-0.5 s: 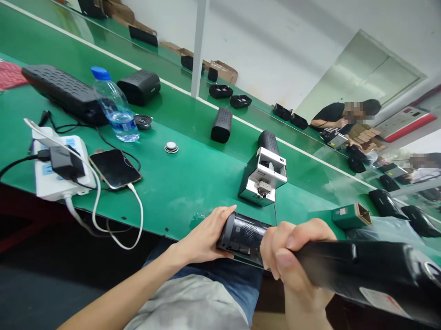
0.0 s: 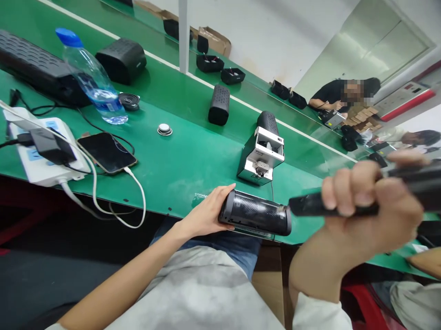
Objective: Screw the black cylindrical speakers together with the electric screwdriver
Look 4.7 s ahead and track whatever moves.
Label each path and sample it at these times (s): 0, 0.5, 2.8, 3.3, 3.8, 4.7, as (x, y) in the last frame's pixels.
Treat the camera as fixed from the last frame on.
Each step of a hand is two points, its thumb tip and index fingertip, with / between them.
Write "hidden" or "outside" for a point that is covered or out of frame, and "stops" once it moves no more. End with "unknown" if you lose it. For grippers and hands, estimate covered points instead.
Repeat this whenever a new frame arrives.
black electric screwdriver: (365, 197) (338, 124) hidden hidden (361, 164) (353, 131)
black cylindrical speaker: (256, 213) (254, 212) (261, 220) (254, 219) (255, 212) (255, 211)
left hand: (230, 227)/(235, 184) (229, 225)/(236, 184) (237, 232)/(236, 184) (236, 234)/(237, 184) (231, 225)/(236, 183) (230, 224)/(236, 182)
right hand: (351, 175)/(382, 163) (310, 115)/(315, 125) unknown

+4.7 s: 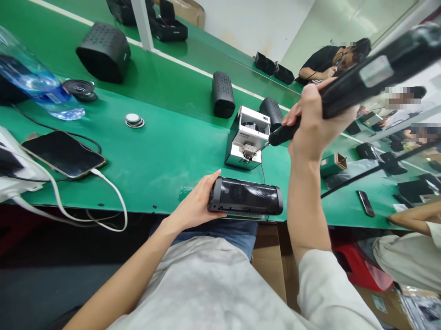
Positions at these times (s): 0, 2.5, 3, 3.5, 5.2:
black electric screwdriver: (341, 93) hidden (327, 155) (377, 119) hidden
black cylindrical speaker: (246, 197) (243, 204) (150, 164) (188, 92) (219, 96)
black cylindrical speaker: (223, 93) (223, 93) (223, 93) (223, 93) (211, 47)
left hand: (223, 213)/(222, 170) (224, 219)/(222, 179) (148, 182)/(121, 145) (188, 102)/(153, 83) (224, 46)/(224, 65)

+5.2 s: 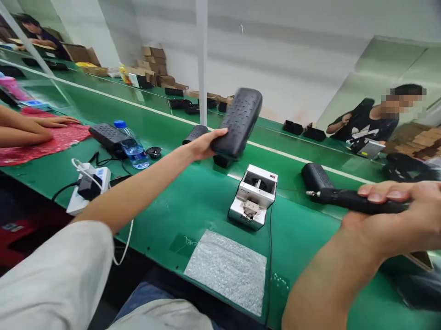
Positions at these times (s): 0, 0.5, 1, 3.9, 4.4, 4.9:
black electric screwdriver: hidden hidden (320, 203) (211, 204) (217, 166) (200, 171)
black cylindrical speaker: (238, 123) (235, 253) (230, 268) (221, 261) (219, 267) (218, 269)
left hand: (228, 129)/(231, 138) (205, 269)/(230, 232) (203, 285)/(209, 224) (203, 289)/(211, 223) (208, 271)/(216, 230) (208, 273)/(215, 230)

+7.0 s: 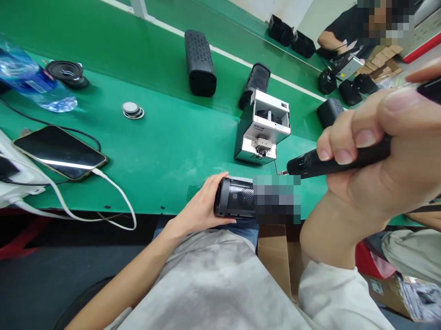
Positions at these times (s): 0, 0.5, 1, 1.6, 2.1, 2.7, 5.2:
black electric screwdriver: (362, 152) (355, 116) hidden outside (423, 68) (391, 67) (433, 145)
black cylindrical speaker: (248, 199) (245, 200) (242, 201) (259, 202) (258, 202) stops
right hand: (402, 98)/(422, 79) (343, 134)/(311, 141) unknown

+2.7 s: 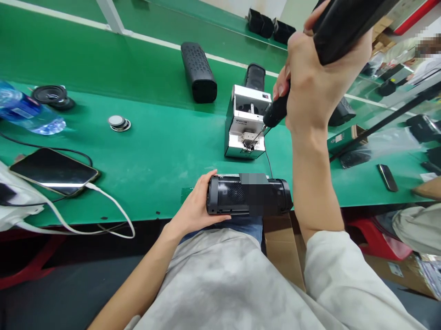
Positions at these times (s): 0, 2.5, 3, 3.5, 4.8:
black electric screwdriver: (331, 41) (373, 110) (349, 127) outside (436, 125)
right hand: (299, 41)/(313, 31) (302, 125)/(326, 114) (289, 137)/(299, 132) (406, 58)/(404, 41) (436, 97)/outside

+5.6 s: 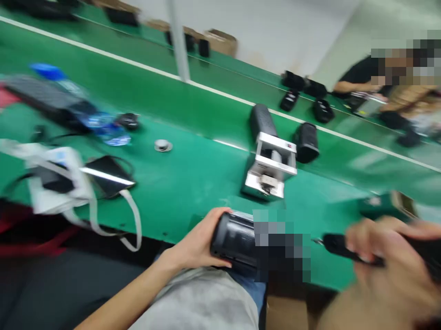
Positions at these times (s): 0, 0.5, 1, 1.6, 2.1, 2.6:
black electric screwdriver: (386, 255) (395, 234) (407, 206) (369, 156) (405, 170) (439, 183)
left hand: (235, 269)/(234, 214) (233, 283)/(237, 214) (234, 264)/(234, 210) (235, 265)/(234, 209) (235, 270)/(231, 206) (233, 265)/(229, 207)

